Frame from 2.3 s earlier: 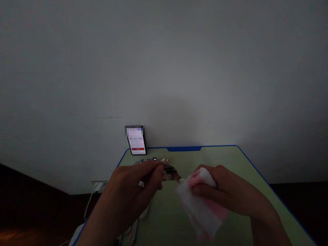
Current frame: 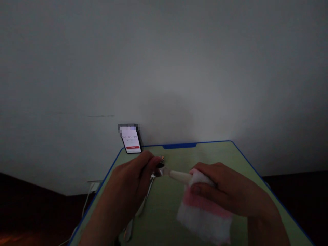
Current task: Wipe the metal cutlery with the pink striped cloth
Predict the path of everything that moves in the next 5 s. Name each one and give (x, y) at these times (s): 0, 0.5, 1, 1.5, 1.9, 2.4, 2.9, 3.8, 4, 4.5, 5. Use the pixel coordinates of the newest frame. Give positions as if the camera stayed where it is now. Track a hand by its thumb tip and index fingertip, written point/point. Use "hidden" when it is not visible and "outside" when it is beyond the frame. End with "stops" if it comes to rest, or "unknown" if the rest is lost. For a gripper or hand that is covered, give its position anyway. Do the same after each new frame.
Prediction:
pink and white striped cloth: (204, 208) (197, 205) (211, 207) (217, 205) (208, 200) (208, 205) (204, 209) (217, 211) (235, 214) (231, 203) (217, 220)
white-handled fork: (173, 174) (175, 174) (178, 174) (182, 176) (190, 173) (189, 182) (185, 187) (191, 185) (191, 185) (195, 180) (186, 193)
left hand: (159, 161)/(156, 172) (179, 170)/(175, 176) (164, 168)/(165, 176) (168, 169)/(170, 175) (172, 167)/(174, 186) (179, 189)/(180, 185) (184, 195)/(183, 194) (176, 185)/(168, 202) (168, 185)/(171, 187) (179, 194)/(185, 171) (193, 197)/(190, 197)
right hand: (192, 190)/(195, 188) (181, 183)/(186, 185) (198, 195)/(199, 190) (206, 189)/(212, 194) (192, 190)/(199, 189) (194, 195)/(199, 192) (188, 205)/(193, 195) (201, 201)/(207, 199) (218, 200)/(214, 196) (218, 183)/(217, 186) (199, 205)/(204, 204)

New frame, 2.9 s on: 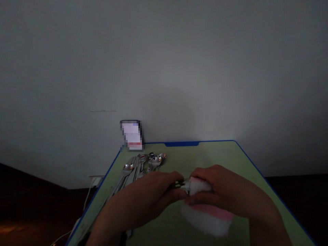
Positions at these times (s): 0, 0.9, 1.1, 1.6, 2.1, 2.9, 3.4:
pink and white striped cloth: (207, 208) (220, 212) (239, 216) (235, 204) (219, 221) (228, 211) (212, 201)
white-handled fork: (187, 186) (193, 183) (193, 184) (197, 179) (188, 191) (202, 186) (189, 175)
left hand: (186, 193)/(184, 192) (177, 184)/(170, 200) (170, 183)/(172, 185) (181, 192)/(188, 170) (196, 197)/(192, 196) (181, 183)/(183, 176) (182, 182)/(177, 173)
right hand: (190, 204)/(195, 194) (204, 200)/(210, 198) (221, 200)/(217, 196) (222, 183)/(220, 186) (201, 205)/(207, 204) (207, 193)/(214, 196) (200, 188)/(201, 187)

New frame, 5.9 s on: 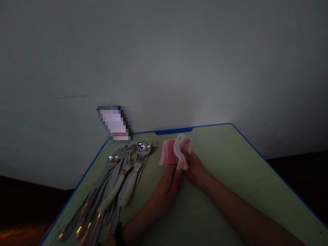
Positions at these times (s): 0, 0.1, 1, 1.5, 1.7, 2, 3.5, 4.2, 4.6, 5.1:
pink and white striped cloth: (175, 152) (175, 152) (178, 152) (181, 149) (182, 150) (180, 147) (179, 149) stops
white-handled fork: hidden hidden (175, 171) (179, 167) (179, 166) (177, 165) (177, 168) (178, 168) (178, 168) (176, 173)
left hand: (181, 172)/(184, 175) (181, 174)/(184, 180) (179, 170)/(181, 177) (180, 173)/(183, 178) (180, 172)/(184, 176) (179, 171)/(182, 177) (181, 172)/(182, 176) (180, 171)/(183, 175) (180, 172)/(183, 174) (174, 167)/(183, 177)
right hand: (181, 149)/(174, 152) (178, 152)/(174, 155) (181, 152)/(178, 149) (187, 143)/(182, 154) (191, 139)/(181, 145) (186, 150)/(182, 152) (181, 153)/(177, 153) (180, 153)/(177, 150) (180, 153)/(177, 149) (180, 155)/(178, 153)

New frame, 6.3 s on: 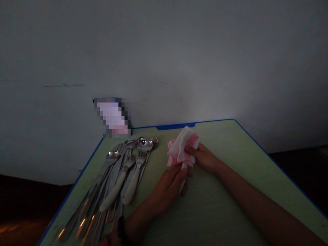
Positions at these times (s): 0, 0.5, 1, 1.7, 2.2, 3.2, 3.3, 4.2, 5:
pink and white striped cloth: (182, 148) (185, 144) (183, 141) (181, 150) (184, 145) (182, 144) (183, 144) (188, 139) (185, 143)
white-handled fork: (183, 170) (185, 164) (182, 161) (183, 173) (185, 164) (184, 164) (184, 164) (179, 161) (182, 161)
left hand: (186, 169)/(192, 178) (184, 167)/(189, 179) (180, 165)/(187, 176) (185, 168)/(189, 177) (188, 171)/(188, 181) (189, 169)/(185, 189) (189, 168)/(184, 191) (182, 167)/(180, 178) (184, 168)/(182, 177)
right hand: (186, 149)/(183, 152) (197, 132)/(183, 135) (194, 138)/(186, 138) (186, 152)/(182, 151) (191, 140)/(186, 152) (187, 142)/(185, 150) (188, 141)/(186, 149) (195, 140)/(191, 135) (194, 140)/(187, 140)

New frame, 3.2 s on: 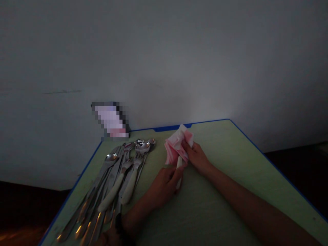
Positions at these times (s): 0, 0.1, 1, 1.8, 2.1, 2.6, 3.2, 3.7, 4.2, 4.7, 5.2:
pink and white striped cloth: (178, 145) (179, 145) (184, 140) (181, 144) (175, 148) (178, 150) (179, 156) (175, 167) (193, 177) (195, 171) (180, 175)
white-handled fork: (179, 164) (180, 164) (174, 161) (177, 161) (179, 169) (158, 156) (164, 157) (156, 159) (172, 156) (167, 154) (158, 147)
left hand: (184, 168)/(181, 188) (184, 168)/(179, 190) (178, 167)/(176, 177) (180, 167)/(178, 177) (181, 166)/(178, 178) (171, 160)/(171, 162) (165, 157)/(163, 151) (162, 159)/(165, 157) (160, 148)/(159, 136) (157, 154)/(153, 176) (151, 154)/(146, 172)
right hand: (183, 143)/(182, 151) (184, 142)/(182, 150) (191, 140)/(186, 136) (189, 141)/(183, 140) (181, 148)/(179, 149) (187, 147)/(183, 148) (181, 151)/(178, 153) (176, 165)/(174, 163) (192, 175)/(186, 174) (183, 147)/(189, 165) (160, 154)/(172, 162)

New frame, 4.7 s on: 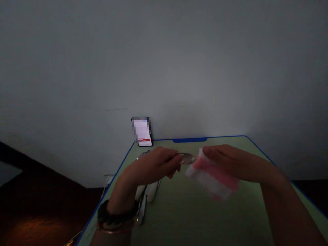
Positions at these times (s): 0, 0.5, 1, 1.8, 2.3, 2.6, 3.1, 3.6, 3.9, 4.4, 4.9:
pink and white striped cloth: (212, 175) (200, 176) (201, 179) (218, 178) (241, 191) (222, 183) (194, 185) (195, 176) (194, 174) (198, 168) (204, 179)
white-handled fork: (190, 159) (184, 153) (186, 157) (186, 150) (194, 153) (191, 158) (175, 150) (175, 146) (175, 150) (183, 148) (184, 153)
left hand: (184, 158)/(179, 175) (180, 157)/(175, 170) (187, 163)/(184, 174) (167, 145)/(165, 154) (188, 163)/(187, 143) (192, 163)/(179, 157) (184, 147)/(179, 157) (184, 140)/(177, 153) (185, 146)/(179, 154) (183, 141)/(180, 149) (180, 144)/(177, 149)
right hand: (203, 154)/(207, 171) (186, 158)/(193, 166) (190, 164)/(197, 170) (207, 170)/(205, 169) (221, 168)/(215, 171) (208, 169)/(207, 169) (184, 168)/(183, 168) (186, 161)/(186, 162) (186, 163)/(188, 162) (189, 158)/(192, 158) (192, 165)/(196, 167)

